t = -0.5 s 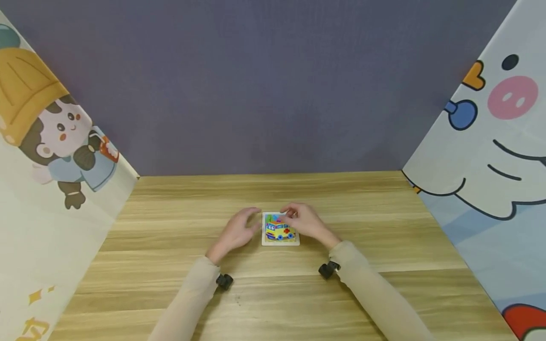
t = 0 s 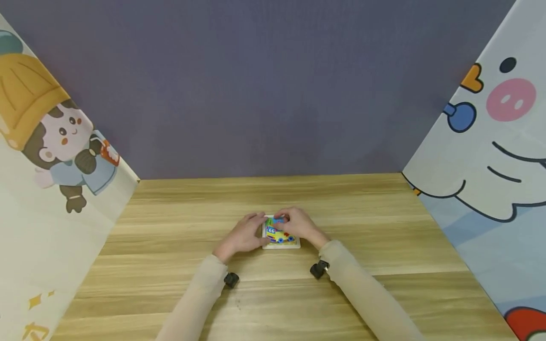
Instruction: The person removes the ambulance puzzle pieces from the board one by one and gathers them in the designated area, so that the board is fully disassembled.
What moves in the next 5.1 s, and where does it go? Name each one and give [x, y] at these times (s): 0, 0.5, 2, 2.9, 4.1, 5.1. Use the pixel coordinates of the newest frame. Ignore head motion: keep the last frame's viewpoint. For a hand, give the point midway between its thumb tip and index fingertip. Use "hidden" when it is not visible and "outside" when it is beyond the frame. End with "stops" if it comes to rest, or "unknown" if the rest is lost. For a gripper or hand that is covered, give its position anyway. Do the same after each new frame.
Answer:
green and blue puzzle piece: [270, 222] [270, 222] [269, 224] [270, 223] [276, 223] [290, 222]
right hand: [275, 224] [273, 225] [271, 227] [274, 221] [281, 218] [292, 217]

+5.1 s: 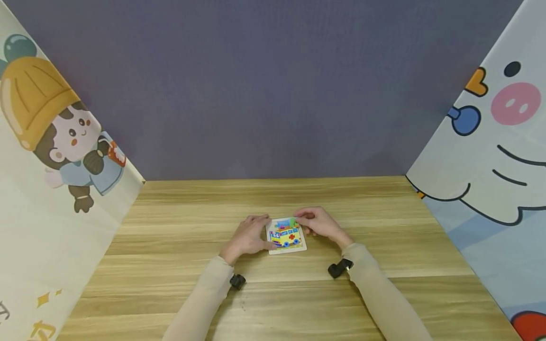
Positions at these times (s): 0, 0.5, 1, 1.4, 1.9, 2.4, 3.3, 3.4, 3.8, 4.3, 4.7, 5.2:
green and blue puzzle piece: [294, 224] [305, 223] [317, 220] [326, 217] [333, 216] stops
right hand: [296, 219] [307, 217] [321, 216] [330, 213] [337, 211] [336, 211] [338, 210] [338, 210] [333, 209] [323, 210] [308, 213] [287, 222]

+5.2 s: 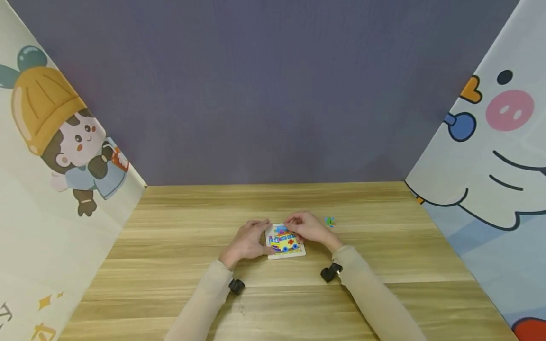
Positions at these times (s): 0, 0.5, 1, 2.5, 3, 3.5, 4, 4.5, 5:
right hand: [286, 226] [275, 230] [275, 233] [285, 229] stops

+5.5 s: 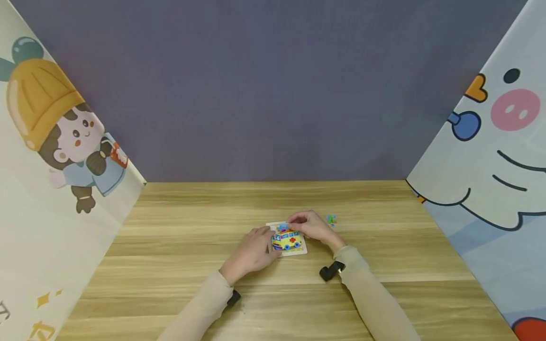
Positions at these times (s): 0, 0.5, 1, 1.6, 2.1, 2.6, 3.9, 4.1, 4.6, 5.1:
blue and red puzzle piece: [283, 227] [283, 227] [283, 228] [288, 221] [295, 221] [310, 218] [344, 216] stops
right hand: [289, 226] [289, 226] [289, 226] [294, 219] [302, 218] [318, 216] [351, 213] [353, 213] [353, 215] [350, 218]

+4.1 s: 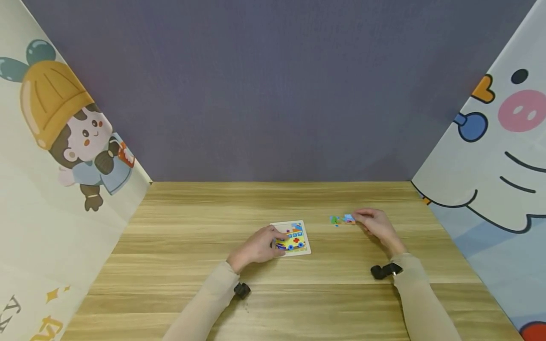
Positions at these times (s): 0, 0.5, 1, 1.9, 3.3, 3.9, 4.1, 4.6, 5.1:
right hand: [357, 214] [357, 216] [354, 220] [353, 217] [297, 225] [296, 226] [296, 226] [296, 230] [297, 230]

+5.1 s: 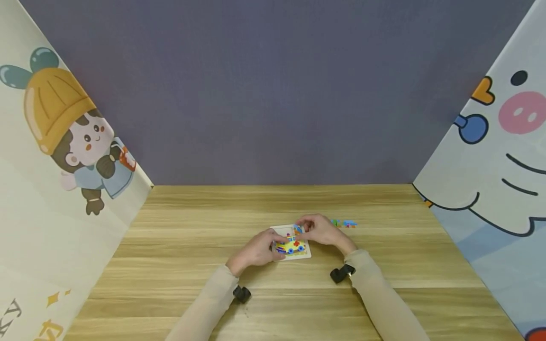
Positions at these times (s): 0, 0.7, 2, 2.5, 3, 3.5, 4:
blue and orange puzzle piece: [299, 229] [302, 227] [326, 222] [338, 221] [350, 221] [357, 221] [361, 221]
right hand: [297, 234] [301, 231] [327, 225] [341, 223] [352, 222] [360, 223] [364, 222]

